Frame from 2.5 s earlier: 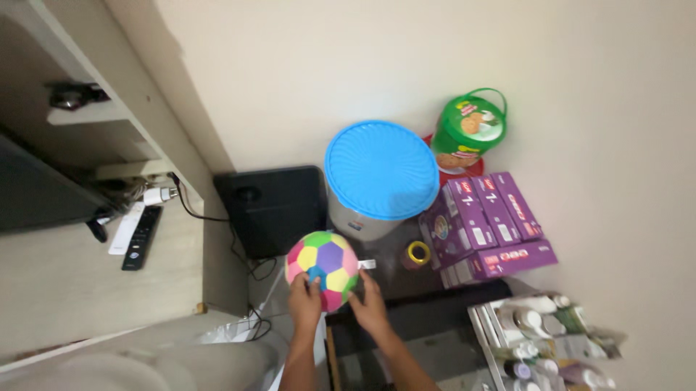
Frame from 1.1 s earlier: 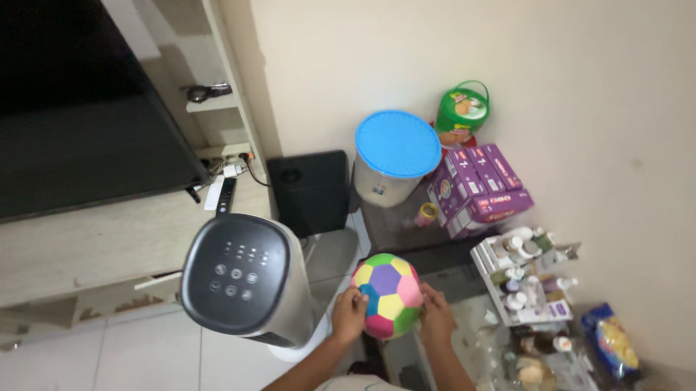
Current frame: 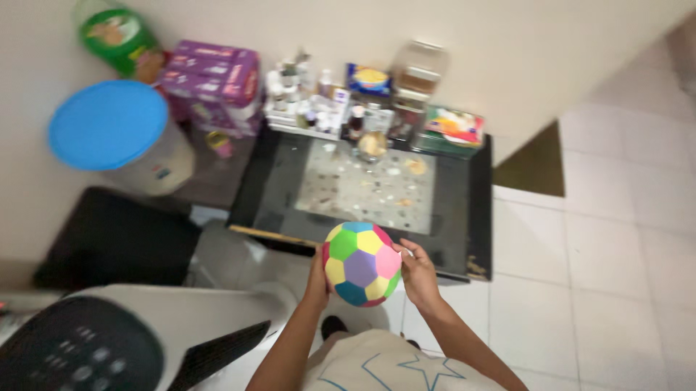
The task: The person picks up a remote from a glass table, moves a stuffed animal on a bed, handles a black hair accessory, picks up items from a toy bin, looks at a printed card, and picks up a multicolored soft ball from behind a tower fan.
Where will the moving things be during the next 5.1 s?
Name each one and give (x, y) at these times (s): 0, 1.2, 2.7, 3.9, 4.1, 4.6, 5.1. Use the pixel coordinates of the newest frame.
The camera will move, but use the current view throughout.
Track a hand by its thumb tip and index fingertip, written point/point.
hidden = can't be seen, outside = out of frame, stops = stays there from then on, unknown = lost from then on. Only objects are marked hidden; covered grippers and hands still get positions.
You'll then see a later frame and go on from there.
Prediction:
multicolored soft ball: (362, 264) (638, 358) outside outside outside outside outside
left hand: (317, 248)/(334, 245) outside outside outside outside outside outside
right hand: (404, 251)/(400, 241) (682, 388)/(691, 385) outside outside outside outside outside

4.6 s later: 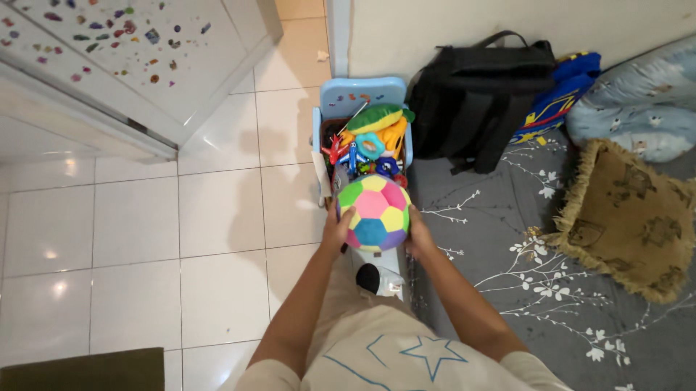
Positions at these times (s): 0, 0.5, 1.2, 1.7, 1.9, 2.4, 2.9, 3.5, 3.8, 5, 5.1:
multicolored soft ball: (373, 213) (361, 166) (359, 159) (363, 153) (360, 155) (360, 155) (360, 155) hidden hidden hidden hidden
left hand: (352, 208)/(342, 194) (343, 150)/(336, 139) (357, 152)/(336, 132) (371, 163)/(356, 134) (389, 180)/(384, 147) (421, 227)/(425, 195) (427, 343)/(445, 312) outside outside outside outside
right hand: (412, 205)/(397, 203) (390, 158)/(390, 155) (374, 158)/(391, 148) (384, 180)/(403, 170) (392, 190)/(414, 179) (418, 229)/(444, 228) (427, 341)/(455, 351) outside outside outside outside

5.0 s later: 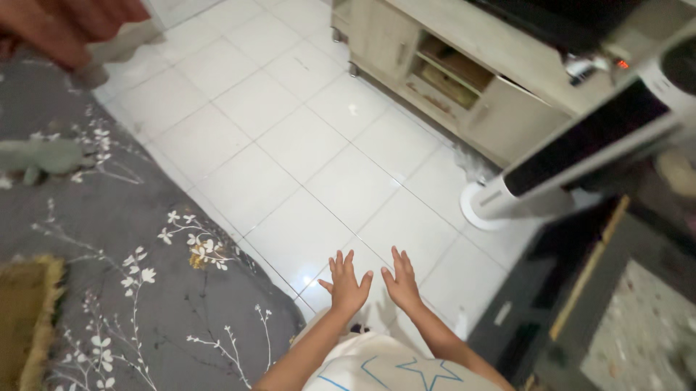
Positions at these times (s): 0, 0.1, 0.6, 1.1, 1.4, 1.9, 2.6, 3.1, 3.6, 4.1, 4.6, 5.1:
left hand: (371, 275)/(349, 254) (363, 261)/(342, 242) (305, 168)/(284, 158) (268, 116)/(247, 114) (251, 86)/(229, 89) (185, 68)/(163, 74) (137, 41)/(118, 51) (120, 13)/(104, 24) (79, 24)/(64, 37) (52, 40)/(39, 56) (66, 23)/(55, 39) (47, 31)/(40, 48)
right hand: (384, 271)/(394, 249) (375, 257)/(384, 235) (318, 173)/(323, 152) (286, 123)/(284, 106) (267, 82)/(262, 67) (205, 51)/(188, 40) (155, 36)/(140, 27) (131, 4)/outside (84, 10)/(67, 7) (47, 20)/(29, 18) (23, 8)/(4, 10) (11, 22)/outside

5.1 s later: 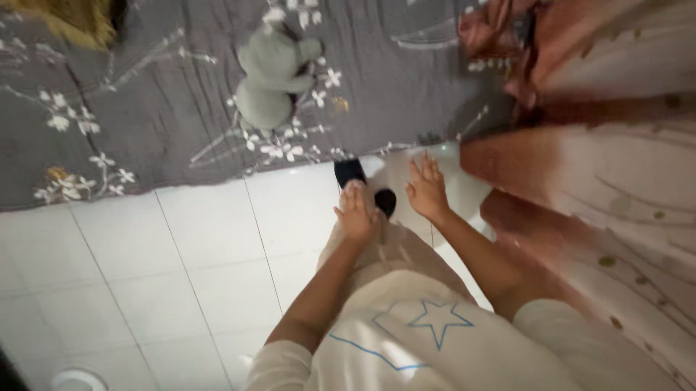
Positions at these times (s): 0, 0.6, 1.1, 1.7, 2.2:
gray stuffed animal: (272, 76) (272, 76) (272, 76) (272, 80) (267, 93)
left hand: (377, 214)/(359, 189) (333, 150)/(310, 135) (322, 106)/(301, 105) (295, 79)/(295, 81) (288, 101)/(284, 100)
right hand: (407, 185)/(411, 159) (378, 135)/(379, 110) (366, 90)/(366, 66) (348, 133)/(338, 122) (336, 92)/(329, 79)

